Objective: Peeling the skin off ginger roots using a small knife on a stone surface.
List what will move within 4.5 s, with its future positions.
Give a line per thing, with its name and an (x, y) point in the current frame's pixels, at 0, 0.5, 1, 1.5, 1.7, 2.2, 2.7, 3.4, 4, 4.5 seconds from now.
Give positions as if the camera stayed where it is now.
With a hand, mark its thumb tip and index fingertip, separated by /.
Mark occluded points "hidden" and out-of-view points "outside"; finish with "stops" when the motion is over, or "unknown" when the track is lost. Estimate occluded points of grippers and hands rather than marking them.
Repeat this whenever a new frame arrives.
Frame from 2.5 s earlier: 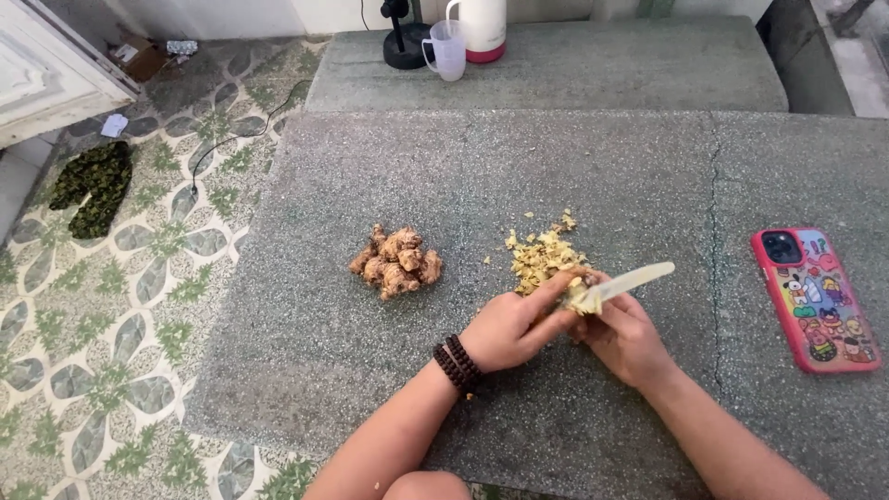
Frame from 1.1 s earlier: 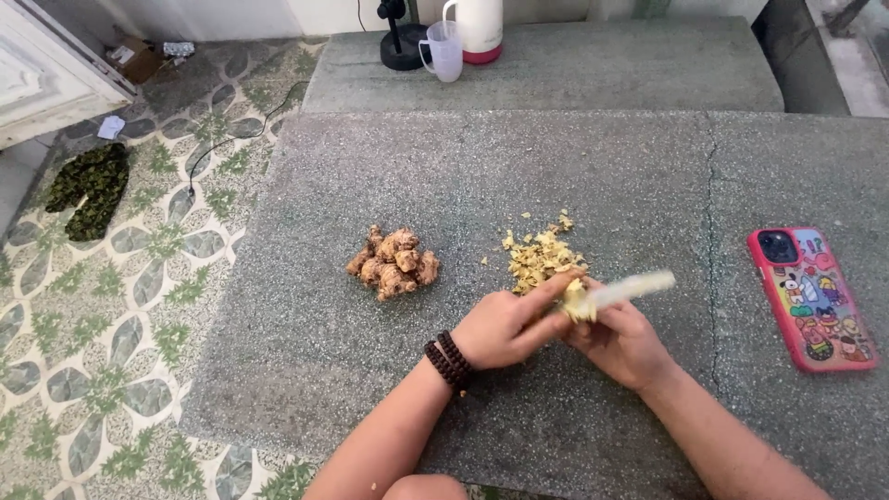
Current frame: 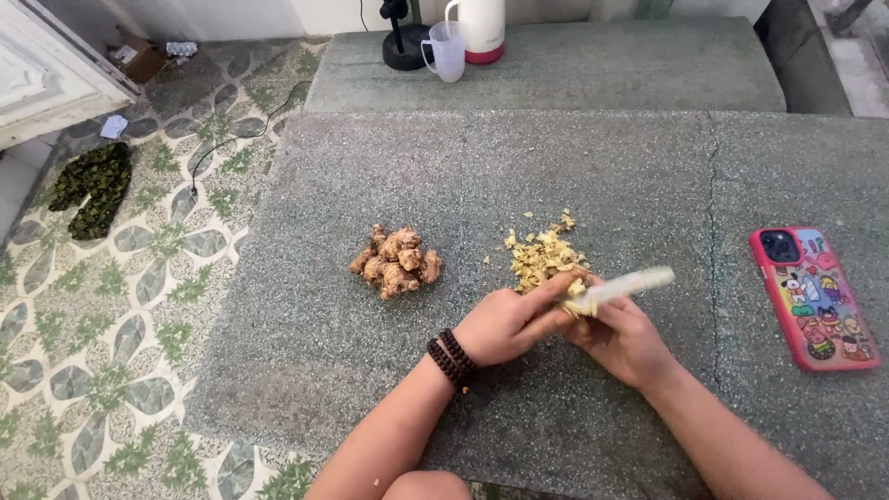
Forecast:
small knife with yellow handle: (592, 297) (595, 302) (577, 282) (589, 293) (580, 279) (586, 288) (562, 261) (577, 275) (579, 280) (596, 296)
left hand: (564, 318)/(577, 273) (564, 322)/(578, 273) (559, 307)/(576, 272) (569, 317)/(580, 272) (560, 304)/(568, 282) (562, 311)/(564, 291) (540, 273)/(541, 308) (563, 307)/(568, 282) (564, 317)/(559, 279) (570, 322)/(582, 276)
right hand: (597, 302)/(577, 274) (597, 299)/(578, 279) (589, 297)/(569, 286) (592, 301)/(583, 275) (583, 300)/(572, 277) (589, 299)/(579, 271) (590, 293)/(582, 266) (618, 277)/(586, 269) (611, 288)/(582, 279) (604, 283)/(572, 291)

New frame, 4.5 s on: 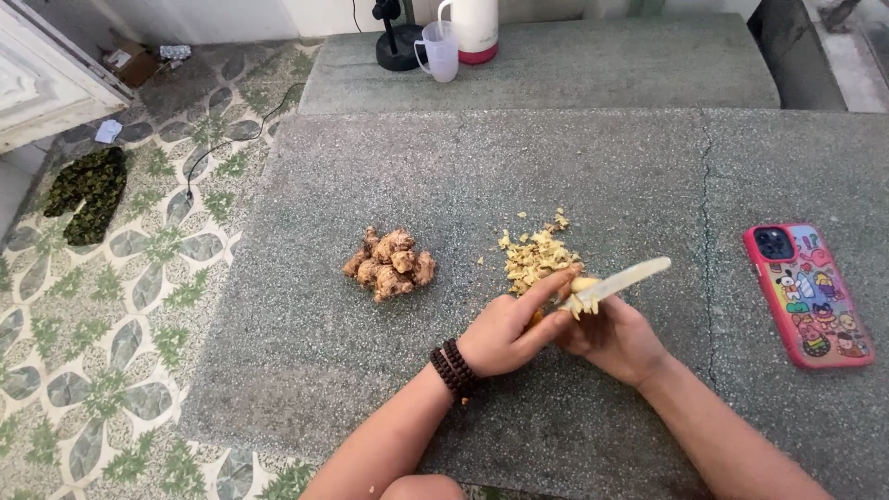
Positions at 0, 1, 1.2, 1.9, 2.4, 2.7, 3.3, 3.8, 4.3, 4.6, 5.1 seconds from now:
small knife with yellow handle: (590, 294) (582, 286) (574, 275) (580, 286) (576, 281) (587, 297) (589, 291) (581, 273) (585, 293) stops
left hand: (564, 320)/(575, 275) (560, 312)/(571, 266) (556, 307)/(568, 268) (557, 311)/(573, 268) (553, 308)/(570, 269) (559, 319)/(575, 271) (561, 316)/(578, 271) (562, 302)/(578, 266) (560, 318)/(569, 259) stops
right hand: (599, 281)/(567, 289) (590, 292)/(583, 285) (583, 291)/(578, 289) (586, 292)/(579, 291) (584, 289)/(573, 293) (596, 293)/(587, 286) (595, 293)/(586, 289) (585, 291)/(576, 289) (596, 287)/(585, 284) stops

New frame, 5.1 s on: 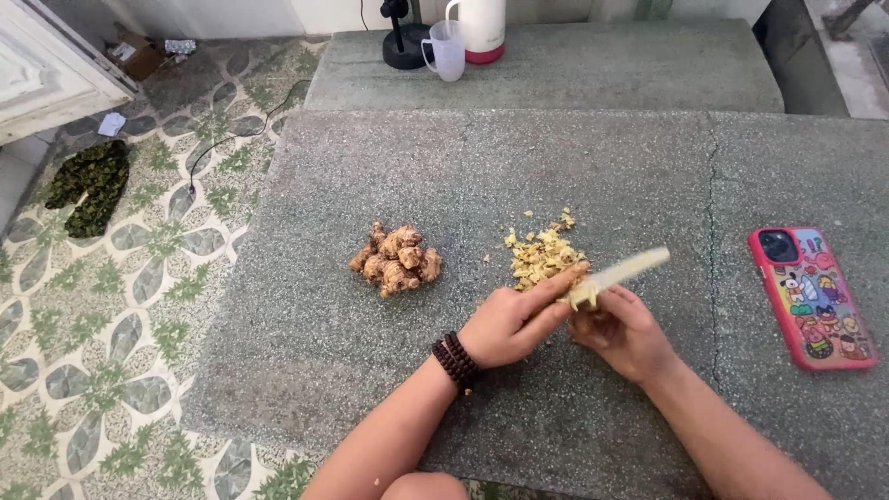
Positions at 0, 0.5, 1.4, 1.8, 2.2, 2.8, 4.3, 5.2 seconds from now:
small knife with yellow handle: (589, 286) (590, 276) (595, 289) (595, 291) (587, 273) (537, 248) (592, 291) (589, 284)
left hand: (564, 313)/(586, 268) (565, 306)/(581, 268) (573, 316)/(585, 264) (576, 318)/(584, 266) (570, 305)/(581, 264) (529, 273)/(545, 282) (565, 317)/(577, 265) (565, 312)/(581, 260)
right hand: (598, 293)/(587, 291) (590, 295)/(584, 292) (596, 300)/(586, 273) (589, 296)/(571, 260) (592, 294)/(572, 261) (600, 281)/(580, 266) (600, 289)/(582, 278) (592, 296)/(582, 270)

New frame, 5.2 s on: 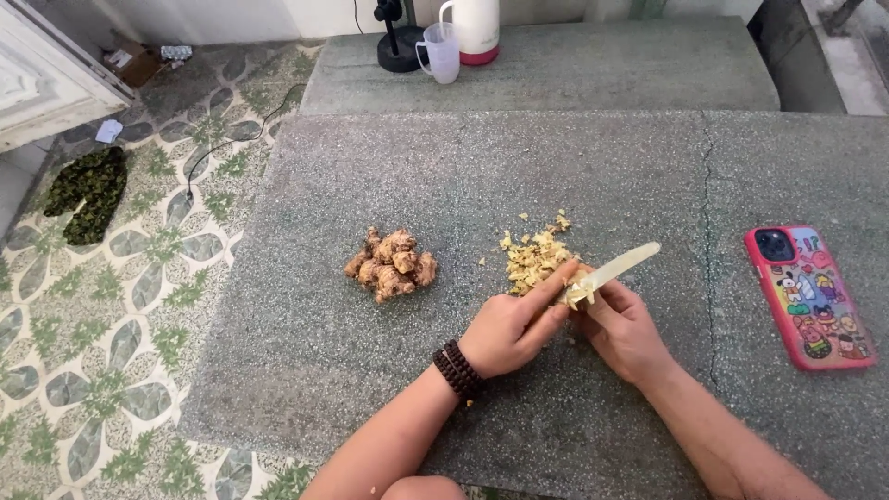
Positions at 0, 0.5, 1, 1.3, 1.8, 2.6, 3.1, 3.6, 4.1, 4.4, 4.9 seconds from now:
small knife with yellow handle: (585, 285) (577, 271) (536, 273) (584, 278) (582, 278) (591, 287) (549, 253) (583, 284) (584, 281) (591, 286) (582, 274)
left hand: (561, 313)/(577, 260) (560, 300)/(575, 261) (529, 261)/(566, 254) (567, 302)/(571, 248) (566, 311)/(575, 261) (565, 316)/(578, 269) (535, 282)/(535, 233) (563, 311)/(564, 253) (565, 310)/(575, 257) (568, 317)/(580, 258) (563, 305)/(579, 258)
right hand: (589, 296)/(579, 270) (585, 295)/(576, 271) (591, 291)/(583, 263) (588, 296)/(578, 264) (588, 295)/(579, 265) (581, 297)/(583, 268) (602, 275)/(577, 262) (594, 286)/(580, 262) (586, 297)/(578, 272) stops

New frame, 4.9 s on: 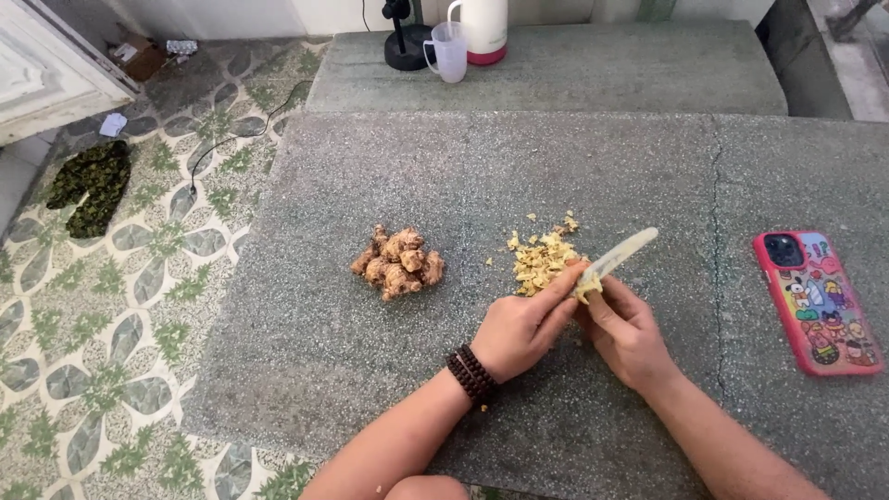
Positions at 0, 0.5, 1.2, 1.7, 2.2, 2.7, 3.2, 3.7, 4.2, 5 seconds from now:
small knife with yellow handle: (588, 276) (566, 273) (582, 280) (585, 285) (584, 282) (585, 287) (595, 300) (591, 293) (590, 289) (596, 296)
left hand: (568, 307)/(584, 261) (553, 292)/(544, 237) (559, 311)/(571, 269) (562, 312)/(574, 272) (560, 311)/(572, 268) (560, 312)/(572, 273) (568, 324)/(576, 275) (565, 320)/(575, 275) (567, 319)/(579, 268) (570, 323)/(583, 263)
right hand: (592, 298)/(582, 269) (606, 286)/(584, 269) (599, 290)/(575, 287) (603, 282)/(584, 293) (602, 284)/(581, 291) (600, 288)/(586, 294) (603, 286)/(589, 291) (602, 289)/(587, 295) (605, 289)/(579, 279) (597, 303)/(587, 274)

